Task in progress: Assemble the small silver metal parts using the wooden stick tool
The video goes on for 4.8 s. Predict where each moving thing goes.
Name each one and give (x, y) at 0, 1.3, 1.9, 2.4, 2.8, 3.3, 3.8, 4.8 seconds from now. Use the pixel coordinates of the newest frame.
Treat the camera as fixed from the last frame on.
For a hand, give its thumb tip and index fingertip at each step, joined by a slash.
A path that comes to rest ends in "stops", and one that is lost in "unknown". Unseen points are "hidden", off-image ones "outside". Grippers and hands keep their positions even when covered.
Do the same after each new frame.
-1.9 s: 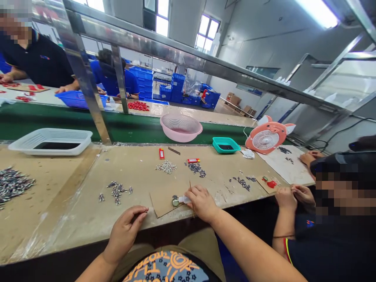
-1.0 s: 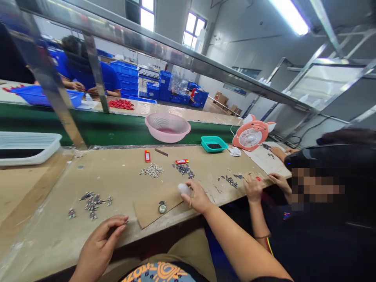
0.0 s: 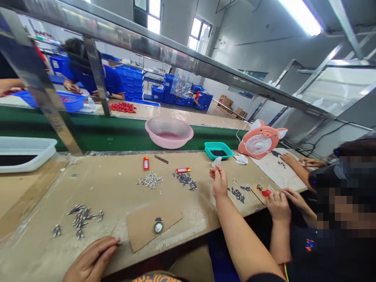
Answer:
small dark gray part: (119, 244) (144, 241) stops
left hand: (114, 246)/(118, 240) (141, 239)/(144, 238) stops
right hand: (218, 170)/(216, 166) (165, 240)/(156, 247) (161, 243)/(152, 249) (169, 235)/(162, 239) (170, 236)/(163, 241) (161, 241)/(154, 248) (163, 242)/(155, 249) (160, 244)/(152, 249)

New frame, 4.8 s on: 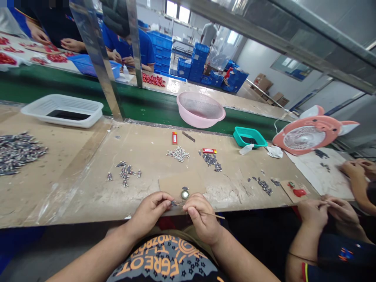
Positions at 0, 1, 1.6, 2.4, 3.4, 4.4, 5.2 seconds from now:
thin wooden stick: (201, 211) (201, 216) (192, 164) (193, 161) (184, 204) (179, 217) (222, 181)
small dark gray part: (174, 204) (174, 204) (170, 201) (170, 200) (169, 199) (165, 207) (121, 173)
small silver metal part: hidden hidden hidden hidden (171, 198) (168, 207) (123, 174)
left hand: (171, 201)/(173, 202) (171, 202)/(173, 203) (168, 198)/(169, 199) (167, 198)/(169, 199) (166, 198)/(168, 197) (164, 209)/(164, 206) (123, 177)/(121, 174)
right hand: (191, 209)/(184, 210) (191, 215)/(183, 216) (189, 158)/(188, 157) (191, 157)/(192, 157) (174, 201)/(174, 199) (171, 212)/(169, 211) (221, 176)/(219, 173)

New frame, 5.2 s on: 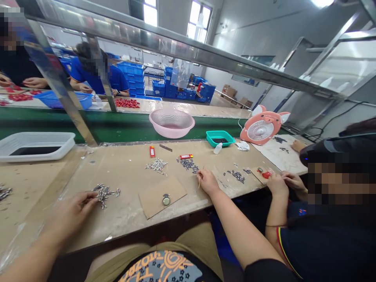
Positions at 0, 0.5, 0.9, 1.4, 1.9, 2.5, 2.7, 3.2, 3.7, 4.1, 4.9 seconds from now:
thin wooden stick: (200, 181) (196, 186) (176, 219) (177, 203) (177, 208) (175, 209) (176, 211) (173, 212) (178, 206) (182, 201) (171, 206)
small dark gray part: hidden (186, 178) (161, 215) (149, 212) (152, 213) (152, 213) (152, 214) (149, 213) (148, 212) (146, 210) (148, 213)
left hand: (100, 198)/(99, 196) (144, 205)/(148, 202) (160, 210)/(163, 213) (146, 211)/(148, 210) (149, 212)/(151, 212) (149, 212)/(150, 213) (149, 212)/(150, 214) (147, 209)/(148, 213) (146, 208)/(147, 212) (144, 205)/(145, 210) (146, 208)/(147, 214)
right hand: (198, 176)/(196, 174) (187, 177)/(185, 179) (167, 215)/(162, 215) (174, 204)/(169, 204) (172, 206)/(165, 211) (165, 211)/(159, 215) (165, 212)/(158, 216) (164, 213)/(156, 217) (167, 207)/(161, 209) (173, 202)/(168, 205) (161, 207)/(156, 214)

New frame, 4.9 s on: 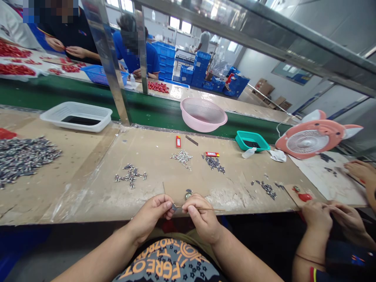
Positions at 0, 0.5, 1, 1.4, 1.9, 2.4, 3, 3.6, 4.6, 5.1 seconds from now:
thin wooden stick: (201, 208) (202, 210) (201, 214) (201, 215) (200, 215) (202, 212) (194, 174) (192, 204) (190, 209) (231, 189)
small dark gray part: (174, 207) (174, 208) (174, 208) (174, 207) (174, 207) (173, 206) (173, 206) (171, 201) (169, 207) (140, 183)
small silver metal part: hidden hidden hidden hidden hidden hidden hidden (175, 201) (172, 209) (142, 184)
left hand: (173, 202)/(173, 207) (174, 203)/(173, 208) (173, 203)/(172, 207) (173, 202)/(172, 206) (174, 202)/(172, 207) (173, 202)/(172, 207) (171, 201)/(170, 205) (168, 199)/(170, 202) (169, 207)/(167, 202) (140, 185)/(140, 181)
right hand: (190, 206)/(184, 212) (191, 209)/(185, 214) (189, 211)/(182, 213) (189, 214)/(182, 216) (188, 213)/(182, 216) (192, 206)/(185, 207) (189, 167)/(189, 168) (181, 203)/(179, 204) (179, 209)/(178, 205) (226, 180)/(221, 177)

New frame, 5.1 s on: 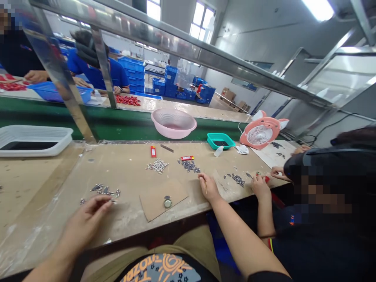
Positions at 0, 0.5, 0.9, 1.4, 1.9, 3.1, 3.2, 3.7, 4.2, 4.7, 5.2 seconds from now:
thin wooden stick: (206, 186) (200, 176) (196, 174) (186, 206) (181, 225) (189, 205) (188, 205) (188, 205) (187, 203) (182, 204) (181, 207)
small dark gray part: (112, 201) (103, 191) hidden hidden hidden hidden hidden hidden hidden hidden hidden
small silver metal part: (115, 202) (106, 192) hidden hidden hidden hidden hidden hidden hidden hidden hidden
small dark gray part: hidden hidden hidden (170, 196) (160, 221) (148, 212) (149, 212) (156, 208) stops
left hand: (112, 203)/(112, 199) (104, 194)/(104, 189) (121, 205)/(124, 198) (157, 223)/(161, 215) (158, 223)/(158, 218) (146, 214)/(146, 211) (146, 214)/(146, 210) (154, 208)/(154, 207) stops
right hand: (200, 179)/(196, 177) (199, 172)/(198, 170) (198, 171)/(196, 171) (173, 198)/(170, 194) (163, 222)/(163, 218) (180, 204)/(176, 204) (179, 205)/(175, 206) (177, 205)/(174, 207) (178, 203)/(174, 207) (171, 205)/(167, 208) (170, 207)/(165, 210)

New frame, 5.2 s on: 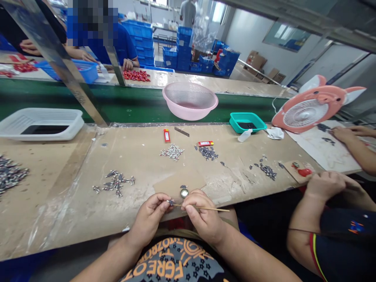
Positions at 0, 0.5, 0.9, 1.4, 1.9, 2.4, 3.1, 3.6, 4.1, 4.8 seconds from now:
thin wooden stick: (202, 208) (202, 211) (207, 199) (201, 204) (200, 203) (200, 204) (199, 205) (197, 182) (183, 168) (178, 170)
right hand: (189, 207)/(183, 210) (190, 209)/(184, 211) (196, 197)/(193, 199) (189, 204)/(183, 208) (188, 203)/(183, 207) (188, 203)/(183, 208) (185, 204)/(180, 206) (187, 175)/(182, 173) (178, 160)/(176, 161) (173, 161)/(173, 161)

